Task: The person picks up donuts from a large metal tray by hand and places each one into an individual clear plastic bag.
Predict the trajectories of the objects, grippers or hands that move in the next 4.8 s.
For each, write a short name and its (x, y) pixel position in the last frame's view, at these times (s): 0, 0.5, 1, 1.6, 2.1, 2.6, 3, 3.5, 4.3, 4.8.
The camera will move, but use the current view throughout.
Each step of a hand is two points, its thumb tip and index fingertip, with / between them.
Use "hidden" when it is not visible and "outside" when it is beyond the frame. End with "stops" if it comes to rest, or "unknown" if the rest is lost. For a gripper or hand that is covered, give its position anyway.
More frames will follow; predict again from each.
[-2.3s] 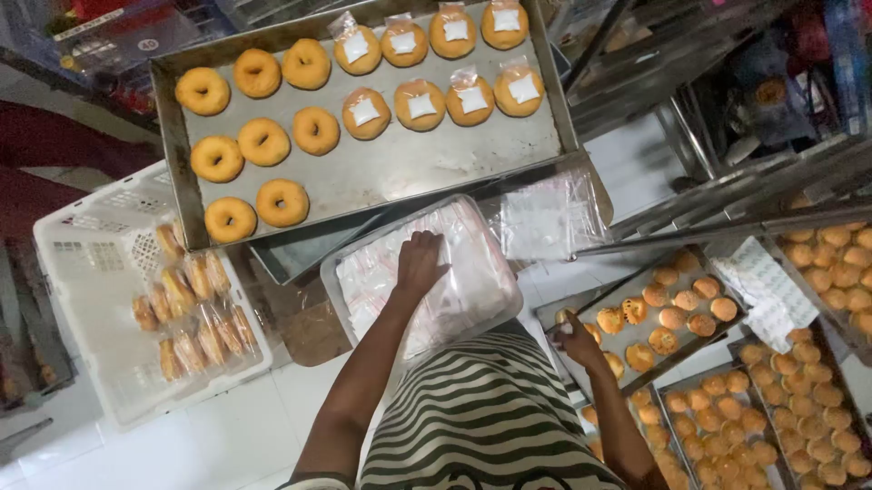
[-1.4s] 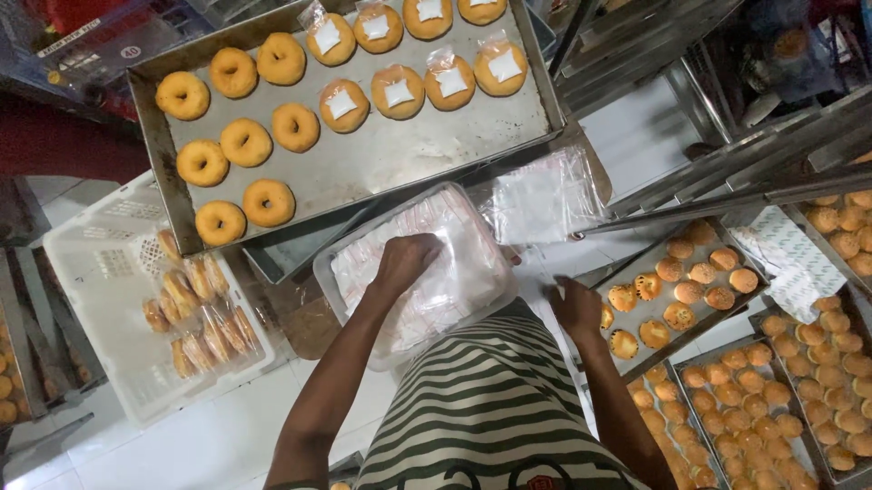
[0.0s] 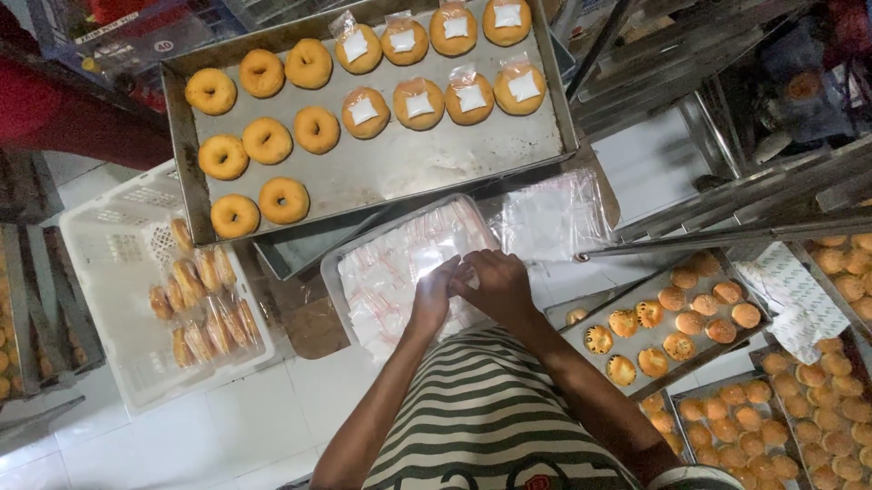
donut with white sugar packet: (519, 90) (519, 90) (519, 90) (519, 90) (527, 88) (534, 108) (493, 159) (426, 281) (412, 282) (401, 283)
clear plastic bag: (439, 255) (453, 271) (450, 271) (456, 258) (446, 260) (445, 264) (427, 274) (416, 282) (398, 278) (397, 279)
left hand: (445, 267)/(458, 257) (431, 254)/(437, 269) (428, 267)/(424, 241) (445, 276)/(446, 273) (442, 277)/(435, 276) (433, 278)/(431, 272) (405, 275)/(385, 258) (386, 279)/(386, 268) (401, 287)/(399, 270) (412, 297)/(414, 278)
right hand: (452, 282)/(467, 262) (452, 288)/(456, 233) (475, 261)/(473, 267) (486, 192)/(484, 195) (531, 82)/(525, 60) (531, 113)/(544, 92) (499, 158)/(495, 144) (435, 274)/(418, 269) (420, 280)/(413, 282) (415, 284)/(406, 288)

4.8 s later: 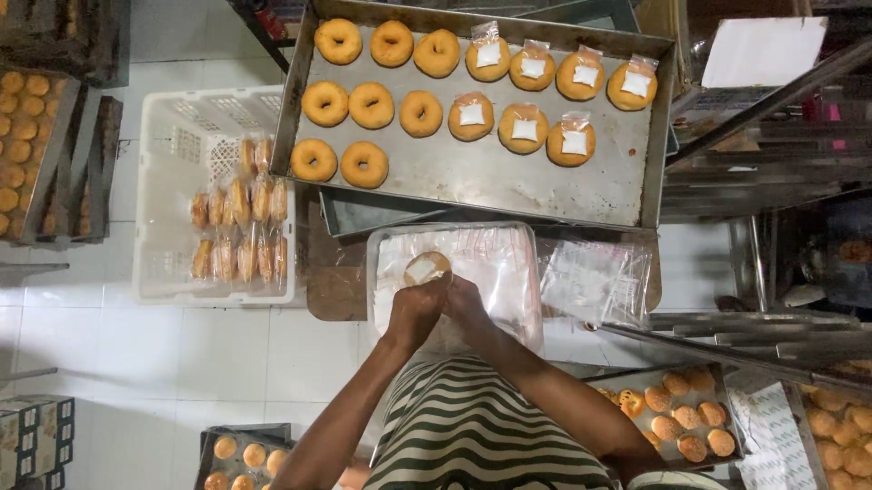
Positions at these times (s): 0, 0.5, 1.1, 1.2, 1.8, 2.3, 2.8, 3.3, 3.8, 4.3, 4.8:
donut with white sugar packet: (428, 274) (410, 278) (418, 268) (416, 266) (401, 274) (392, 280) (374, 295) (350, 294) (347, 307) (373, 321) (373, 325)
clear plastic bag: (428, 268) (420, 277) (416, 258) (416, 257) (405, 260) (396, 268) (375, 282) (362, 280) (366, 292) (389, 311) (386, 322)
left hand: (438, 289)/(447, 272) (409, 267)/(419, 262) (391, 262)/(375, 225) (403, 258)/(393, 226) (354, 251)/(373, 224) (369, 260)/(389, 234) (321, 274)/(354, 247) (291, 275)/(326, 245) (302, 328)/(320, 322) (385, 331)/(399, 298) (382, 337)/(394, 306)
right hand: (439, 280)/(429, 281) (459, 280)/(451, 240) (424, 258)/(421, 247) (419, 258)/(415, 233) (432, 234)/(414, 232) (392, 238)/(381, 225) (452, 143)/(446, 153) (381, 256)/(363, 246) (407, 254)/(388, 261) (419, 284)/(418, 298) (421, 292)/(433, 298)

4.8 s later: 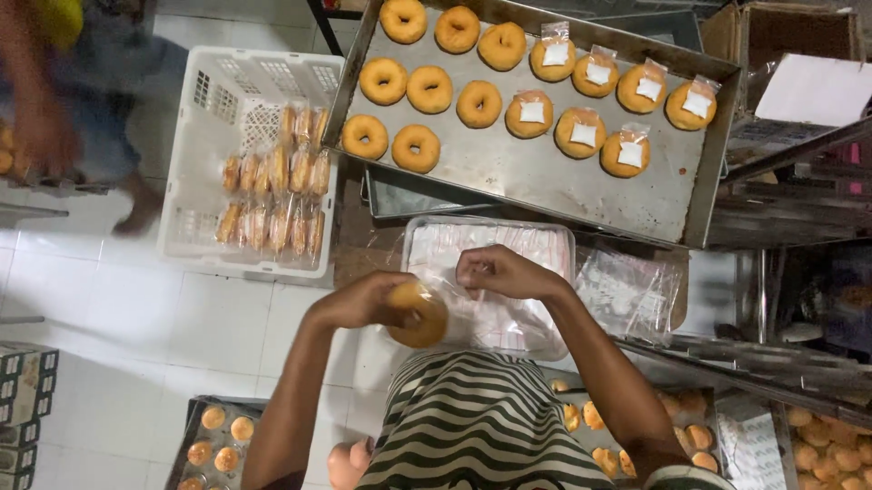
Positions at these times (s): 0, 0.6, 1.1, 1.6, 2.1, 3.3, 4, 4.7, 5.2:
donut with white sugar packet: (414, 314) (235, 163) (258, 161) hidden hidden hidden hidden hidden hidden
clear plastic bag: (418, 312) (236, 161) (259, 160) hidden hidden hidden hidden hidden hidden
white plastic basket of bagged donuts: (253, 162) (253, 162) (253, 162) (253, 162) (249, 165) (251, 168) (189, 256) (212, 404) (218, 427)
left hand: (413, 327)/(427, 297) (233, 167)/(220, 153) (266, 158)/(243, 155) (269, 270)/(249, 285) (271, 258)/(276, 260) (282, 263)/(287, 262) (278, 337)/(273, 334) (308, 426)/(310, 422) (320, 443)/(323, 442)
right hand: (459, 286)/(468, 293) (505, 314)/(491, 309) (504, 329)/(492, 324) (507, 320)/(496, 316) (509, 313)/(496, 312) (505, 320)/(492, 318) (505, 302)/(494, 308) (497, 293)/(489, 298) (501, 270)/(502, 271)

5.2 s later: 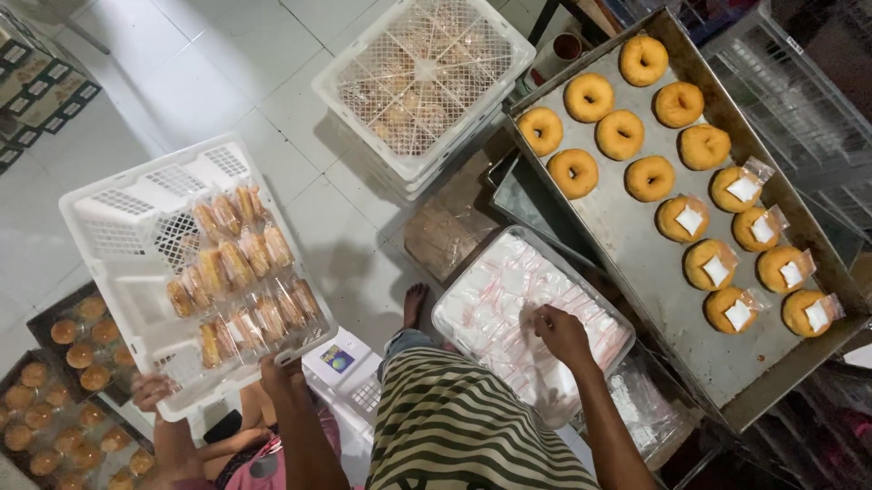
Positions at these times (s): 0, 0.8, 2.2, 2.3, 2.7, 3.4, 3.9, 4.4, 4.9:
white plastic basket of bagged donuts: (199, 275) (182, 395) (326, 333) stops
empty white plastic basket: (346, 384) (346, 384) (287, 151) (309, 119) (338, 106) (362, 95) (396, 78) (409, 84) (433, 72)
left hand: (269, 348)/(273, 349) (263, 391)/(265, 388) (353, 170)/(338, 183) (378, 134)/(368, 141) (418, 86)/(416, 81) (461, 86)/(456, 69) (473, 90)/(465, 76) (422, 192)/(432, 171) (441, 171)/(451, 147)
right hand: (536, 318)/(534, 319) (531, 305)/(526, 301) (537, 317)/(530, 313) (537, 320)/(531, 314) (534, 330)/(527, 323) (525, 349)/(519, 340) (525, 345)/(517, 337) (527, 340)/(520, 332) (537, 357)/(531, 352)

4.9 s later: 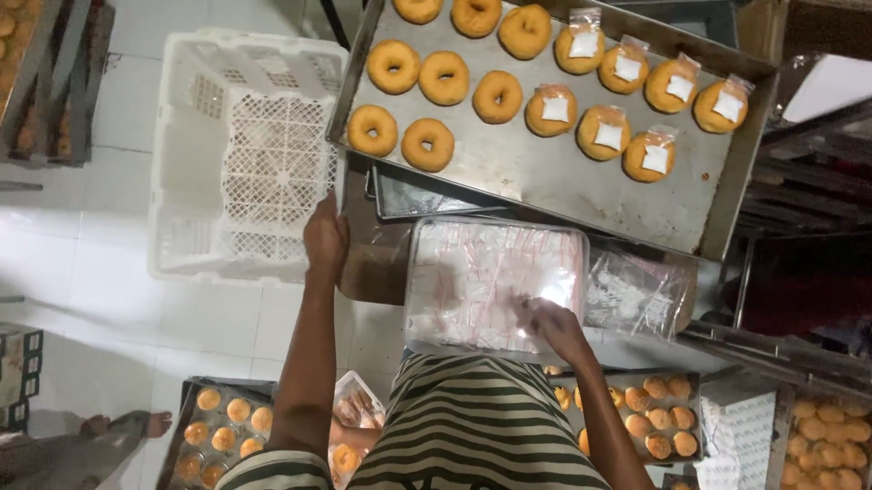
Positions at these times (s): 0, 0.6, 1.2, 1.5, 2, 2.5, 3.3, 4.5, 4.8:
clear plastic bag: hidden (526, 282) (526, 282) (528, 277) (534, 279) (543, 271) (543, 285) (542, 275) (520, 284)
donut with white sugar packet: (649, 157) (649, 157) (649, 157) (649, 157) (649, 157) (649, 157) (649, 157) (649, 157) (628, 159)
left hand: (340, 216)/(333, 190) (504, 272)/(501, 247) (502, 252)/(500, 252) (510, 249)/(516, 242) (520, 253)/(506, 265) (516, 263)/(528, 258) (485, 232)/(507, 239) (517, 271)/(526, 271) (516, 279)/(519, 278)
right hand: (533, 311)/(527, 307) (615, 349)/(614, 343) (610, 363)/(612, 362) (607, 365)/(616, 365) (584, 301)/(601, 286) (570, 278)/(566, 280) (602, 274)/(599, 268) (597, 221)/(593, 215) (635, 138)/(634, 116)

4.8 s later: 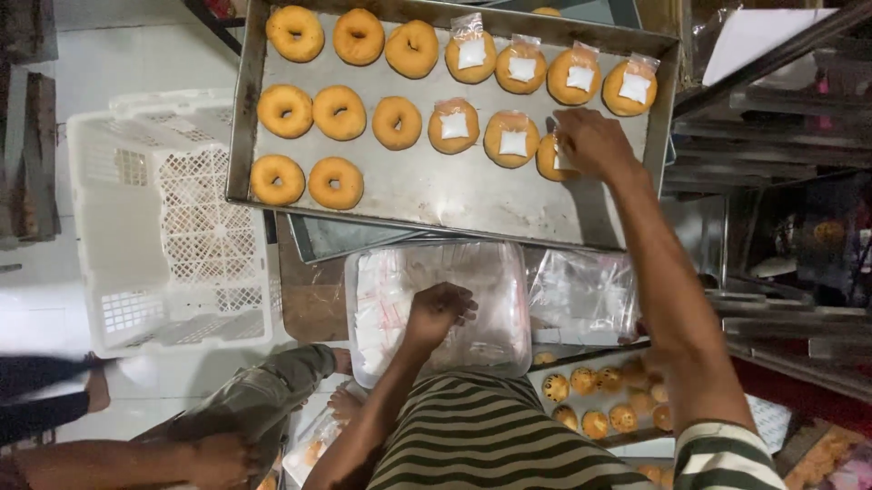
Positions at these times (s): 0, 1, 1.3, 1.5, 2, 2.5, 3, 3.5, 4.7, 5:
clear plastic bag: (470, 302) (391, 196) (410, 176) (409, 171) (391, 182) (425, 177) (425, 157) (431, 180) (445, 183) (441, 198)
donut with white sugar packet: (560, 155) (567, 168) (481, 225) (443, 245) (458, 226) (465, 218) (462, 222) (478, 220) (478, 229) (470, 221)
left hand: (463, 299)/(468, 296) (400, 212)/(389, 173) (418, 200)/(393, 148) (421, 208)/(399, 167) (425, 218)/(433, 202) (443, 205)/(446, 199) (444, 202)/(445, 201) (444, 206)/(447, 190) (446, 205)/(451, 192) (456, 226)/(462, 218)
right hand: (561, 134)/(557, 111) (570, 177)/(569, 153) (509, 221)/(475, 202) (460, 249)/(450, 233) (477, 227)/(454, 216) (471, 224)/(460, 214) (468, 235)/(463, 224) (481, 232)/(479, 217) (490, 238)/(472, 219) (473, 238)/(475, 215)

